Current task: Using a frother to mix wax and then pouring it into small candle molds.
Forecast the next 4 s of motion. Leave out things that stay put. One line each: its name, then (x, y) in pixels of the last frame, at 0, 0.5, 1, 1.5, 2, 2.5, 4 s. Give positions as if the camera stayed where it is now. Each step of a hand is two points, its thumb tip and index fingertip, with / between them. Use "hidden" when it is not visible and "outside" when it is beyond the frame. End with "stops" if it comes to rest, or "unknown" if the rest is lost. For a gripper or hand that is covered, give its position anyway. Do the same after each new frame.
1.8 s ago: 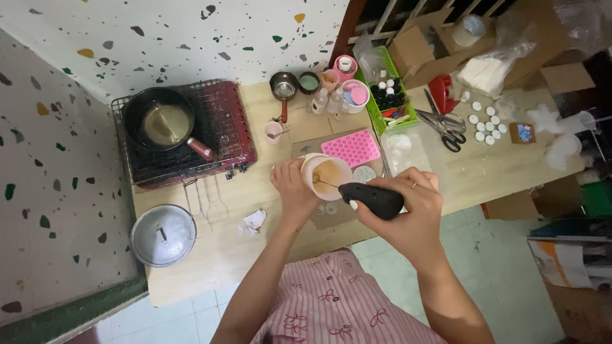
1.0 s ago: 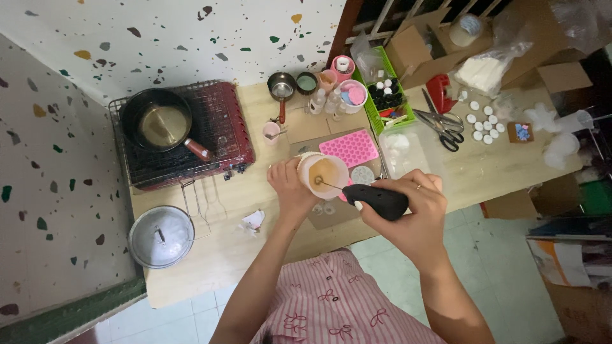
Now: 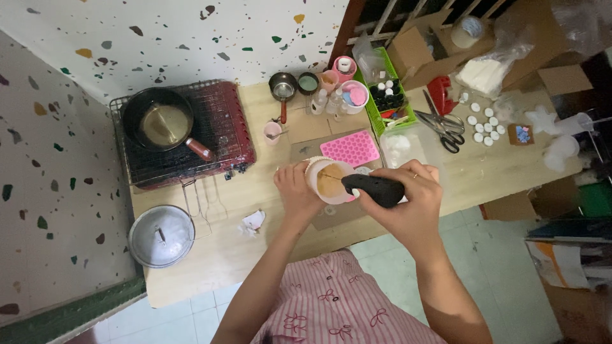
right hand: (361, 194)/(373, 177) (367, 193)/(381, 176) (353, 197)/(368, 180) (357, 196)/(370, 181) (360, 190)/(374, 175) (349, 190)/(363, 172) (351, 195)/(367, 179)

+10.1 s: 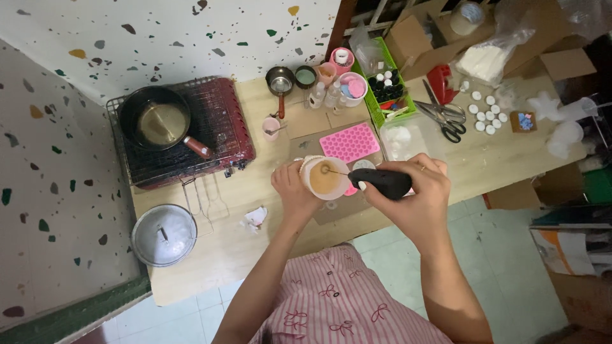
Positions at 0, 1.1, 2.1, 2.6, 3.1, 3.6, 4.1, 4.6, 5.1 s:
right hand: (368, 186)/(382, 169) (356, 192)/(369, 176) (366, 190)/(379, 173) stops

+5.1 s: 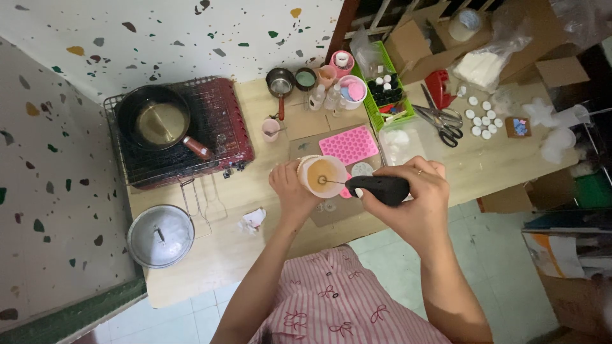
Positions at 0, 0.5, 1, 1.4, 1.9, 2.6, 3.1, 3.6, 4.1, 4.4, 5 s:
black handheld frother: (378, 188) (378, 188) (377, 186) (379, 187) (379, 188) (378, 188) (378, 188) (378, 188) (378, 187) (379, 185) (365, 178)
right hand: (365, 194)/(377, 177) (366, 192)/(378, 176) (364, 191)/(377, 177) (366, 192)/(378, 177) (365, 193)/(378, 180) (364, 192)/(378, 178) (365, 191)/(377, 178) (365, 193)/(378, 178) (365, 191)/(378, 178) (364, 189)/(379, 174) (350, 183)/(363, 168)

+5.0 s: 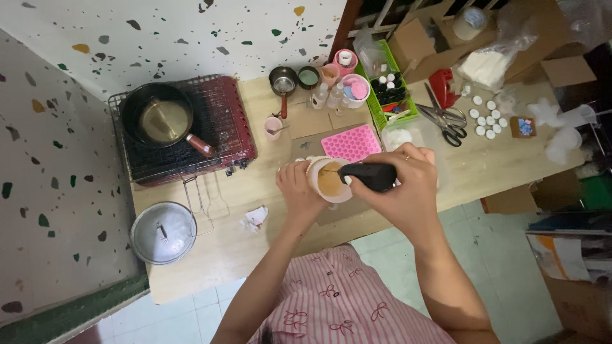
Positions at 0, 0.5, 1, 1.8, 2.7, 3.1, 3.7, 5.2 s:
black handheld frother: (368, 176) (367, 181) (373, 178) (375, 180) (379, 192) (416, 228) (470, 164) (449, 165)
translucent plastic pouring jug: (333, 180) (331, 178) (329, 176) (319, 172) (266, 181) (257, 180) (251, 179) (269, 182)
white ribbed cup: (313, 167) (311, 166) (309, 166) (300, 169) hidden hidden hidden (261, 187)
left hand: (337, 185)/(309, 162) (338, 188)/(309, 160) (333, 186)/(305, 160) (326, 185)/(298, 161) (279, 193)/(251, 178) (271, 192)/(246, 179) (274, 192)/(243, 185) (275, 202)/(253, 179)
right hand: (353, 181)/(366, 165) (352, 186)/(365, 171) (360, 186)/(372, 168) (365, 187)/(378, 168) (397, 201)/(380, 196) (432, 223)/(409, 221) (465, 166)/(470, 167) (280, 196)/(280, 179)

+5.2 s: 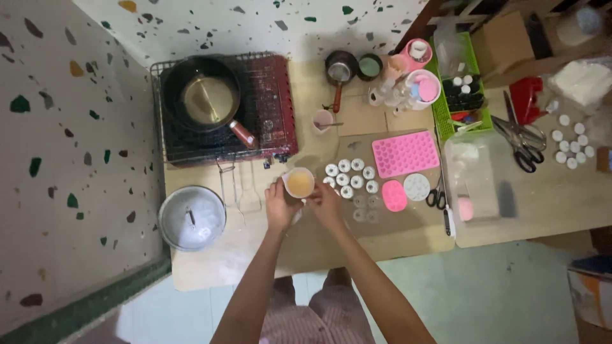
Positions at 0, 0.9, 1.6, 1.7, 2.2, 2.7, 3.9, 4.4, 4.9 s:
translucent plastic pouring jug: (299, 183) (359, 170) (418, 201) (418, 206) (412, 212) (407, 211) (408, 211) (412, 216) (406, 222)
white ribbed cup: (290, 186) (308, 177) stops
left hand: (302, 204)/(283, 176) (311, 195)/(296, 171) stops
right hand: (308, 199)/(311, 181) (384, 175)/(381, 172) (435, 201)/(441, 203) (435, 206)/(440, 208) (426, 211)/(430, 214) (420, 210)/(425, 211) (420, 209)/(425, 209) (428, 215)/(432, 216) (420, 221)/(425, 219)

